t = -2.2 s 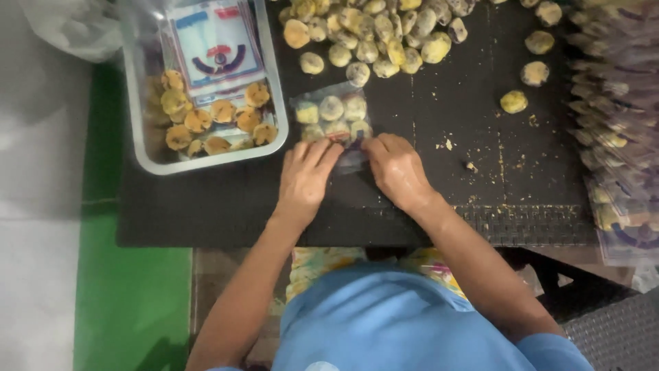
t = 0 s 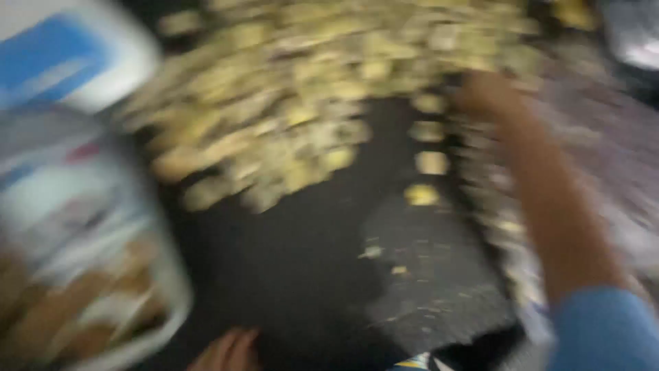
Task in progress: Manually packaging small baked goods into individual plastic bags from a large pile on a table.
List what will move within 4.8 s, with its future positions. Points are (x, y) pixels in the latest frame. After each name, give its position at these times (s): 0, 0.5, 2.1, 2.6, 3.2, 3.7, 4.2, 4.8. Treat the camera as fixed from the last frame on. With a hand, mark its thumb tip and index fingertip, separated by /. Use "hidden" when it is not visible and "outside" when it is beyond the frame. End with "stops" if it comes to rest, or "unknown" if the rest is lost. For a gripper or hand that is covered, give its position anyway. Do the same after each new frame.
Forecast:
clear printed plastic bag: (72, 196) (69, 193) hidden hidden (258, 294) (258, 310) (288, 303) (282, 289)
round yellowish pastry: hidden hidden hidden hidden (345, 224) (345, 224) (343, 263) hidden
left hand: (246, 349)/(259, 327) (59, 284)/(58, 277) unknown
right hand: (455, 98)/(473, 102) (416, 242)/(409, 224) (385, 150)/(398, 119) outside (364, 129)/(376, 91) (384, 277)/(391, 271) (366, 346)/(376, 331) (325, 272)/(327, 252)

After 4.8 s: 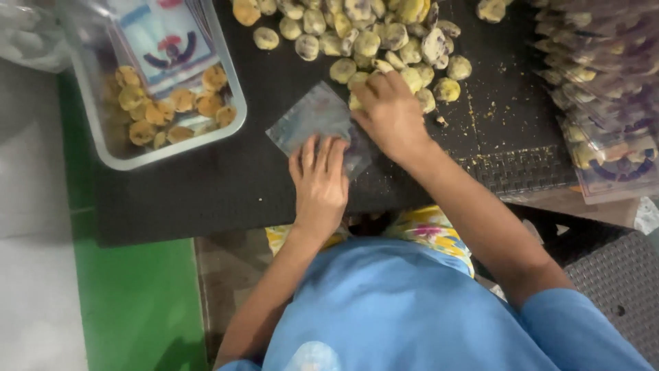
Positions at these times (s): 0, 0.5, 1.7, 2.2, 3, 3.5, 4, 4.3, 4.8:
clear printed plastic bag: (319, 132) (314, 133) (298, 129) (298, 125) (318, 145) (323, 141) (329, 136) (317, 141) (308, 140)
round yellowish pastry: hidden hidden hidden hidden hidden (319, 145) (323, 136) (315, 131) (308, 130)
round yellow pastry: (358, 100) (357, 165) hidden hidden (331, 138) (327, 122) (340, 125) (334, 119) (329, 120)
round yellowish pastry: (392, 104) (392, 104) (347, 146) (345, 146) (343, 147) (338, 122) (349, 128) (345, 127) (338, 125)
left hand: (338, 164)/(344, 142) (336, 165)/(337, 141) (327, 157)/(331, 148) (341, 163)/(343, 138) (313, 173)/(305, 147) (316, 171)/(299, 130) (307, 166)/(302, 130) (284, 159)/(292, 141) (297, 175)/(299, 164)
right hand: (357, 110)/(359, 85) (343, 181)/(351, 163) (343, 159)/(353, 135) (342, 165)/(346, 161) (352, 164)/(352, 158) (362, 161)/(347, 135) (361, 175)/(355, 155) (323, 158)/(305, 135) (292, 135)/(294, 131)

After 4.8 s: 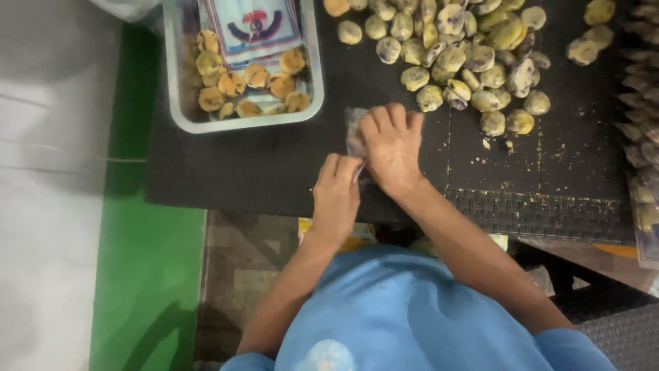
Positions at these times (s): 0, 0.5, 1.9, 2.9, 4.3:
clear printed plastic bag: (376, 142) (379, 147) (380, 130) (408, 133) (381, 136)
round yellowish pastry: (360, 133) (356, 129) hidden (375, 137) (351, 137)
round yellow pastry: (385, 127) (380, 125) hidden (393, 120) (371, 121)
round yellowish pastry: (410, 134) (405, 131) (404, 106) (412, 104) (392, 110)
round pale pastry: hidden hidden hidden (487, 102) (463, 148)
left hand: (356, 174)/(361, 164) (359, 175)/(365, 152) (381, 145)/(401, 105) (431, 169)/(439, 139) (408, 163)/(428, 127)
right hand: (361, 133)/(364, 131) (417, 166)/(409, 151) (423, 129)/(430, 108) (435, 176)/(431, 157) (453, 147)/(461, 138)

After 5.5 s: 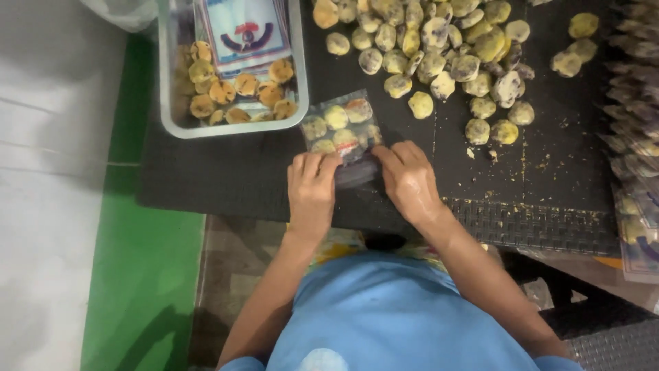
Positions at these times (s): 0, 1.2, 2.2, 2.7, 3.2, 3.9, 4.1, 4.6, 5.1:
clear printed plastic bag: (342, 136) (483, 110) outside outside hidden hidden hidden hidden hidden
clear printed plastic bag: (244, 29) (244, 29) (244, 29) (244, 29) (244, 29) (251, 17) (244, 20) (334, 60) (388, 124)
round yellowish pastry: (477, 131) (477, 131) (477, 131) (477, 131) (477, 131) (477, 131) (477, 131) (477, 131) (488, 115)
left hand: (333, 165)/(340, 161) (361, 177)/(373, 164) unknown
right hand: (384, 157)/(375, 152) (524, 88)/(506, 89) outside outside unknown

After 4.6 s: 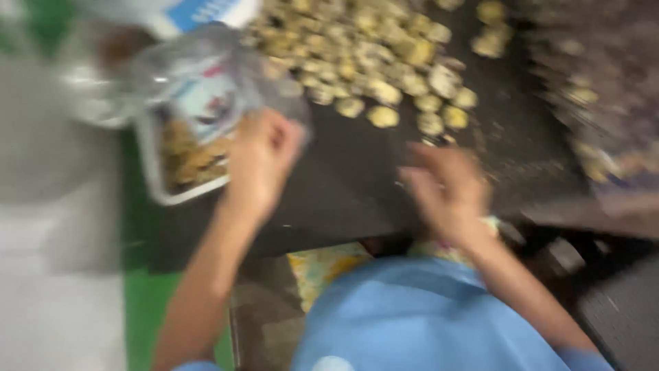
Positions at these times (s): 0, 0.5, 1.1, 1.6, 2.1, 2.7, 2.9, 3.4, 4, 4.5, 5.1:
clear printed plastic bag: (270, 103) (332, 140) (345, 153) (331, 151) (321, 153) (326, 160) (327, 159) (327, 158) (320, 155) (308, 147) (333, 161)
round yellowish pastry: (429, 124) (426, 105) (393, 172) hidden hidden hidden hidden hidden hidden hidden hidden
round yellow pastry: (383, 116) (383, 116) (383, 116) (378, 118) (363, 167) hidden hidden hidden hidden hidden hidden
round yellowish pastry: hidden hidden (423, 104) (423, 104) (423, 104) (395, 154) (372, 200) (367, 217) (371, 175) (352, 160) (352, 170)
left hand: (287, 126)/(280, 135) (335, 162)/(333, 161) (366, 176)/(363, 159) (357, 176)/(355, 154) (350, 173)/(349, 152) (355, 173)/(355, 157) (360, 173)/(356, 157) (355, 171)/(354, 156) (358, 174)/(354, 159) (348, 169)/(340, 148) (352, 188)/(344, 162)
right hand: (411, 171)/(416, 154) (424, 138)/(424, 115) (395, 168)/(405, 156) (384, 130)/(378, 108) (366, 176)/(371, 162) (421, 121)/(421, 118) (405, 155)/(404, 141) (366, 226)/(367, 205) (376, 187)/(387, 163) (356, 163)/(356, 160) (367, 184)/(367, 168)

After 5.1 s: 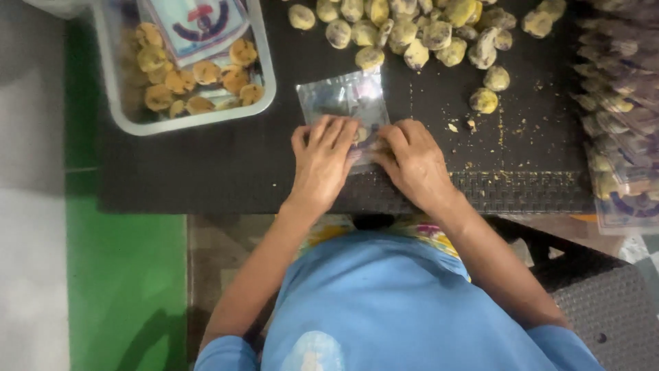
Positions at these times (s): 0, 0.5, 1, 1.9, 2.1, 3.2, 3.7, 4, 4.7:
clear printed plastic bag: (345, 118) (343, 114) (345, 116) (337, 115) (333, 117) (348, 105) (335, 109) (343, 120) (362, 108)
round yellowish pastry: hidden hidden hidden (312, 100) (310, 110) (322, 89) (306, 89) (307, 110) (334, 119)
round yellow pastry: hidden (351, 124) (342, 106) (330, 104) (328, 110) (346, 84) (328, 88) (333, 101) (361, 100)
round yellowish pastry: (362, 134) (375, 127) (364, 91) hidden hidden (374, 84) (357, 81) (355, 91) (371, 82)
yellow pastry with dark spot: (484, 100) (484, 100) (484, 100) (484, 100) (484, 100) (484, 100) (484, 100) (484, 100) (401, 142)
left hand: (359, 154)/(357, 123) (342, 142)/(353, 125) (327, 143)/(340, 132) (321, 140)/(323, 135) (327, 146)/(327, 131) (315, 128)/(320, 104) (309, 134)/(315, 102) (331, 150)/(349, 122) (394, 136)/(396, 108)
right hand: (376, 154)/(382, 135) (386, 142)/(386, 138) (390, 136)/(376, 113) (335, 126)/(333, 100) (335, 132)/(332, 90) (363, 125)/(347, 102) (377, 138)/(363, 100) (417, 128)/(410, 107) (408, 154)/(411, 124)

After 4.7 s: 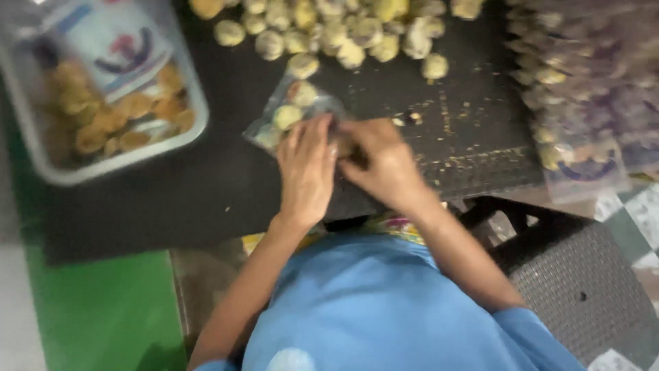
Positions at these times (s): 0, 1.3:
round yellowish pastry: (270, 137) (252, 138)
round yellow pastry: (287, 116) (270, 120)
round yellowish pastry: (302, 94) (285, 100)
round yellowish pastry: (435, 67) (391, 72)
left hand: (334, 144)/(330, 116) (318, 157)/(318, 126)
right hand: (354, 159)/(349, 129) (384, 95)/(386, 68)

